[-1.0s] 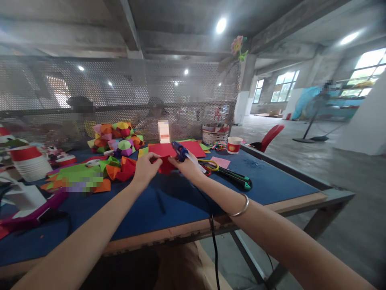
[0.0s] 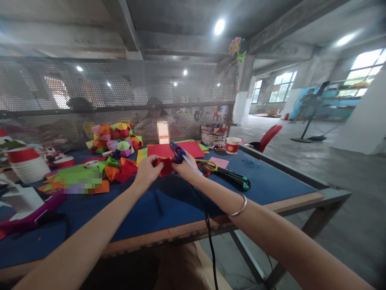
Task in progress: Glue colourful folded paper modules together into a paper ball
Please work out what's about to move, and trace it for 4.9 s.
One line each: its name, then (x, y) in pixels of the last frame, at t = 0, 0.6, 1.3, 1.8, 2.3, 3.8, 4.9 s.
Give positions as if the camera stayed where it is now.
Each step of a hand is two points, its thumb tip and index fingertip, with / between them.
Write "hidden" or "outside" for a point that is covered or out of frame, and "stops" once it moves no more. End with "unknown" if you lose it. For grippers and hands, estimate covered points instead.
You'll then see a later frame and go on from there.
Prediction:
blue hot glue gun: (178, 152) (177, 152) (173, 160) (173, 160) (174, 159) (178, 154) (175, 156)
left hand: (163, 163)/(165, 163) (161, 160)/(159, 161) (159, 159)/(156, 160) (160, 159)/(156, 160) (160, 157)/(156, 158) (169, 167)/(167, 166) (165, 168)/(167, 169)
right hand: (172, 164)/(174, 159) (170, 157)/(172, 158) (165, 164)/(167, 165) (165, 164)/(168, 166) (167, 163)/(169, 164) stops

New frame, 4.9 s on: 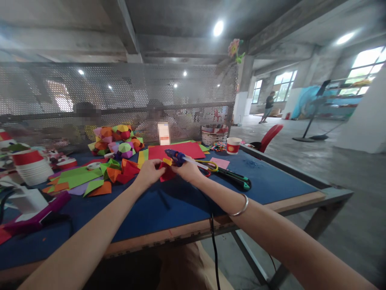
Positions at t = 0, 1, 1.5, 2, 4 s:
blue hot glue gun: (176, 157) (178, 156) (179, 152) (187, 147) (182, 152)
red folded paper module: (128, 171) (128, 171) (128, 171) (128, 171) (137, 175)
left hand: (165, 169)/(168, 170) (164, 171)/(169, 174) (160, 162)/(164, 162) (166, 163)/(163, 162) (139, 171)/(136, 172)
right hand: (170, 167)/(170, 163) (173, 169)/(172, 166) (168, 160)/(173, 162) (177, 152)/(178, 153) (171, 159)/(173, 159)

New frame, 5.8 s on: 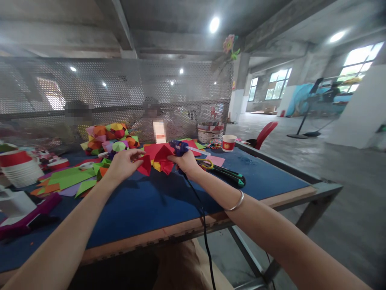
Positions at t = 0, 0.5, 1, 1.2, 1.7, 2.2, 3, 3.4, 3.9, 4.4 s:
blue hot glue gun: hidden (179, 149) (172, 155) (170, 157) (171, 155) (173, 153) stops
red and yellow paper module cluster: hidden (165, 159) (163, 166) (162, 167) (161, 166) (161, 167) (160, 169) (161, 167) (161, 165) (161, 163)
red folded paper module: (145, 165) (153, 161) (156, 167) (157, 167) (152, 166) (154, 165) (154, 168) (154, 167) (153, 163) (149, 161)
left hand: (143, 161)/(146, 156) (151, 159)/(150, 158) (153, 162)/(151, 165) (155, 164)/(155, 162) (154, 166)/(151, 153) (158, 168)/(154, 157) (158, 169)/(156, 158) (161, 165)/(162, 162) (168, 163)/(163, 160) (152, 159)/(151, 160)

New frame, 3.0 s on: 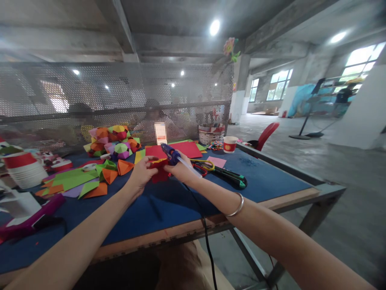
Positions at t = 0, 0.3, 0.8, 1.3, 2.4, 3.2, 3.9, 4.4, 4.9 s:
red folded paper module: (155, 169) (156, 168) (155, 165) (150, 162) (148, 165) (147, 165) (150, 163) (153, 163) (153, 168)
left hand: (159, 171)/(157, 159) (162, 167)/(163, 163) (169, 165)/(164, 162) (153, 160)/(153, 161) (150, 161)/(150, 162) (149, 160)/(147, 163) (154, 159)/(153, 159) (162, 164)/(160, 163) (162, 164)/(159, 165)
right hand: (163, 166)/(167, 161) (165, 165)/(169, 160) (163, 162)/(169, 156) (163, 157)/(167, 163) unknown

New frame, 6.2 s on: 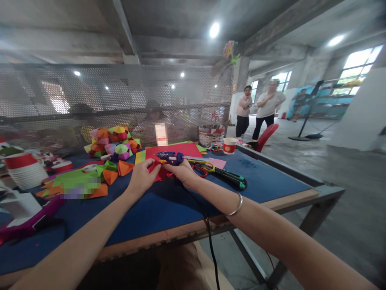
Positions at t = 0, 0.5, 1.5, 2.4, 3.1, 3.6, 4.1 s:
red folded paper module: (157, 173) (160, 176) (160, 180) (160, 180) (159, 181) (159, 182) (161, 175)
right hand: (160, 165)/(162, 164) (165, 166)/(165, 168) (162, 168)/(163, 168) (164, 167)/(164, 167) (165, 169)/(164, 168) (164, 169)/(164, 170) (165, 153)/(167, 159)

